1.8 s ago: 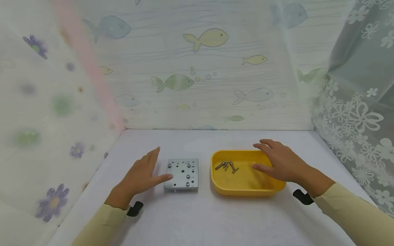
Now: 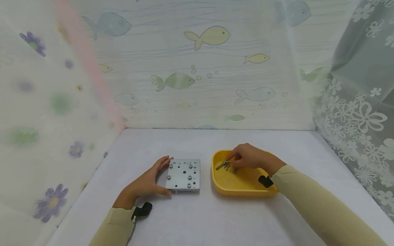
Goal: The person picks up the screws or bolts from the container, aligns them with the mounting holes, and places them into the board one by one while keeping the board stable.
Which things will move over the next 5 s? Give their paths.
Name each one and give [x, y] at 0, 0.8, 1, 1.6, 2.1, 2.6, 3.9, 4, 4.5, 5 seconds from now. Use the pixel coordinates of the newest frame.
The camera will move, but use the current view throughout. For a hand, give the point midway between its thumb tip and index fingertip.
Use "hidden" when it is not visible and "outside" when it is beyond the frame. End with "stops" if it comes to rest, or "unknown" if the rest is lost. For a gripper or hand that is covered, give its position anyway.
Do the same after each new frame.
long silver bolt: [221, 165] [221, 168] [222, 168] [222, 168] [227, 161] [225, 154] [200, 157] [198, 158] [193, 163] [190, 166]
right hand: [227, 164] [223, 168] [224, 168] [224, 167] [226, 157] [225, 151] [200, 155] [199, 156] [192, 161] [188, 163]

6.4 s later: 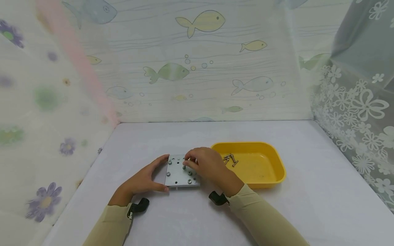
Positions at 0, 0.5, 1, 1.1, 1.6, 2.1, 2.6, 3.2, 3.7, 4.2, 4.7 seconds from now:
right hand: [183, 162] [182, 165] [181, 166] [181, 167] [181, 168] [181, 168] [182, 167] [184, 163] [193, 154] [205, 146] [217, 144]

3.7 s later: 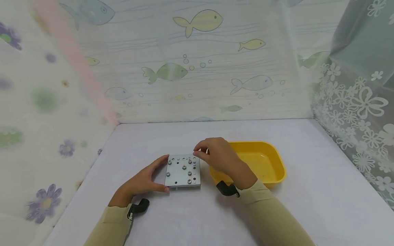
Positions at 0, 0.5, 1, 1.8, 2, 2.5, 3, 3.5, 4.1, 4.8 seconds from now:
silver socket-head bolt: [232, 158] [232, 158] [232, 158] [232, 158] [232, 158] [233, 158] [233, 159] [232, 159] [230, 155] [227, 151]
right hand: [192, 154] [204, 146] [217, 143] [227, 151] [228, 153] [229, 157] [230, 160] [229, 160] [227, 151] [225, 149]

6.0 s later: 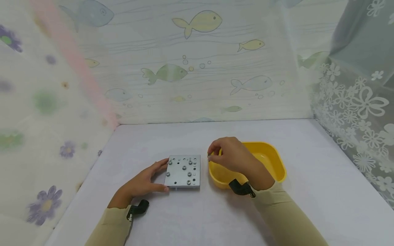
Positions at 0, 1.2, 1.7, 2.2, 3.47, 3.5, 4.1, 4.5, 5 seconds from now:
silver socket-head bolt: [209, 157] [197, 171] [194, 176] stops
right hand: [207, 158] [196, 171] [193, 174] [193, 175] [192, 177] [192, 177] [193, 177] [192, 179] [199, 168]

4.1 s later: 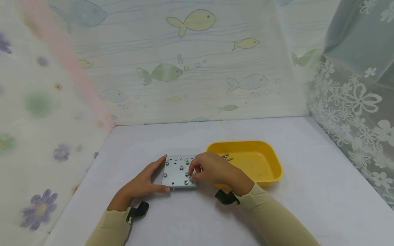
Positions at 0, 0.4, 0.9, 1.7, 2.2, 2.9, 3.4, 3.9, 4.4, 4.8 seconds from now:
small silver screw: hidden hidden hidden [224, 161] [224, 161] [224, 163] [224, 166] [223, 161] [219, 152] [207, 150]
right hand: [189, 177] [189, 180] [195, 167] [221, 154] [224, 159] [225, 163] [225, 165] [223, 159] [218, 152] [207, 150]

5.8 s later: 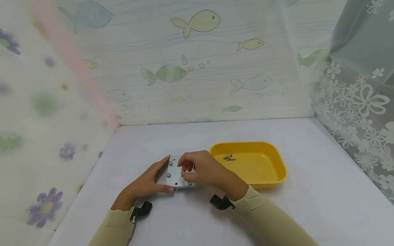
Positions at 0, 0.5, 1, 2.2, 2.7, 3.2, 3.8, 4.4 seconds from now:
small silver screw: [182, 175] [177, 181] stops
right hand: [179, 171] [175, 176] [173, 178] [176, 178] [184, 166] [200, 158] [215, 152] [226, 154]

